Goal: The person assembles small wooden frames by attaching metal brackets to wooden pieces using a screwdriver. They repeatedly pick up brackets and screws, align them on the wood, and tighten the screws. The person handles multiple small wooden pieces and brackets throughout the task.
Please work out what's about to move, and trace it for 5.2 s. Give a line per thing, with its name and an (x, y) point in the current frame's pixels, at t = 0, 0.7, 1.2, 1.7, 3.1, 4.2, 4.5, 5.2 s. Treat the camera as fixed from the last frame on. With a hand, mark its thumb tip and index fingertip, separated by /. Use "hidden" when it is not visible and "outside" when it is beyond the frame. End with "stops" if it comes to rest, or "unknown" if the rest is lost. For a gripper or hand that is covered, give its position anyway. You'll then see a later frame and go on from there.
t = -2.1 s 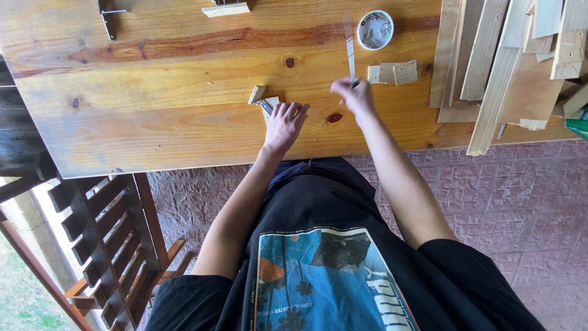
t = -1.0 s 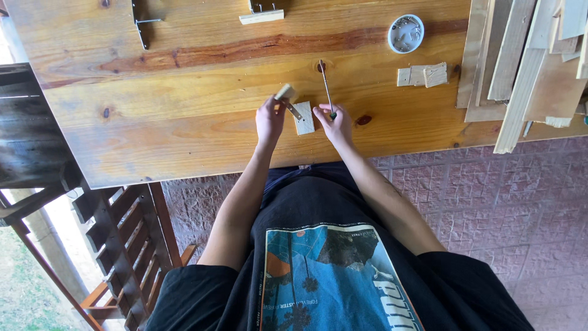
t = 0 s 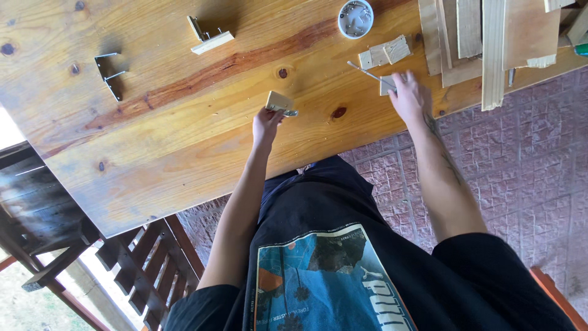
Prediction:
screwdriver with black and green handle: (375, 77) (307, 100) (297, 106) (297, 107) (282, 114) (278, 105) (277, 104) (267, 105)
right hand: (392, 91)/(392, 76) (317, 104)/(318, 102) (304, 107)/(307, 105) (305, 104)/(313, 111) (267, 113)/(291, 97) (289, 107)/(286, 107) (287, 107)/(285, 105) (270, 97)/(280, 95)

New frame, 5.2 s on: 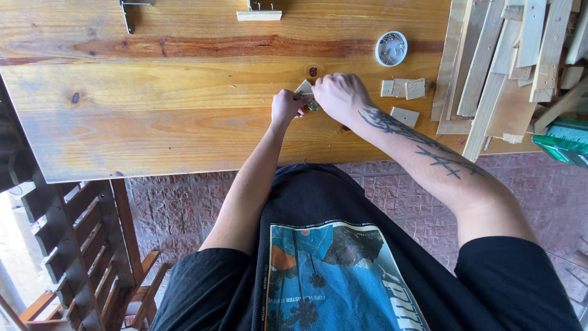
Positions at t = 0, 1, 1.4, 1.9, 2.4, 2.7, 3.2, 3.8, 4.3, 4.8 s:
screwdriver with black and green handle: (311, 95) (331, 88) (293, 76) (316, 62) (338, 48) (295, 85) (374, 51) (306, 81) (296, 95) (361, 82)
metal angle bracket: (309, 103) (308, 103) (309, 103) (310, 102) (312, 102) (303, 95) (311, 100) (306, 98) (239, 95) (136, 34)
left hand: (308, 100)/(304, 110) (306, 101)/(303, 109) (305, 100)/(302, 112) (307, 100)/(301, 113) (312, 97)/(302, 112) (312, 98)/(303, 113) (312, 98)/(302, 113) (311, 95)/(300, 113) (224, 96)/(226, 95) (137, 34)/(137, 38)
right hand: (318, 89)/(328, 91) (338, 93)/(345, 86) (301, 89)/(313, 97) (311, 85)/(310, 82) (334, 69)/(341, 73) (313, 99)/(319, 106) (363, 70)/(365, 76) (313, 102)/(316, 117) (296, 105)/(304, 109) (354, 94)/(359, 109)

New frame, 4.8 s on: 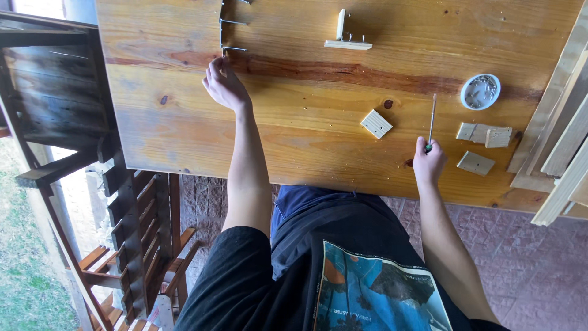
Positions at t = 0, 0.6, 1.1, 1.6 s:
screwdriver with black and green handle: (432, 125) (419, 122) stops
small wooden block with holes: (376, 123) (374, 124) (468, 179) (484, 170)
left hand: (225, 58)/(224, 61) (319, 133)/(321, 126) (374, 167)/(385, 157) (354, 163)/(362, 152)
right hand: (422, 137)/(423, 153) (368, 142)/(382, 113) (476, 170)/(484, 179) (473, 186)/(506, 161)

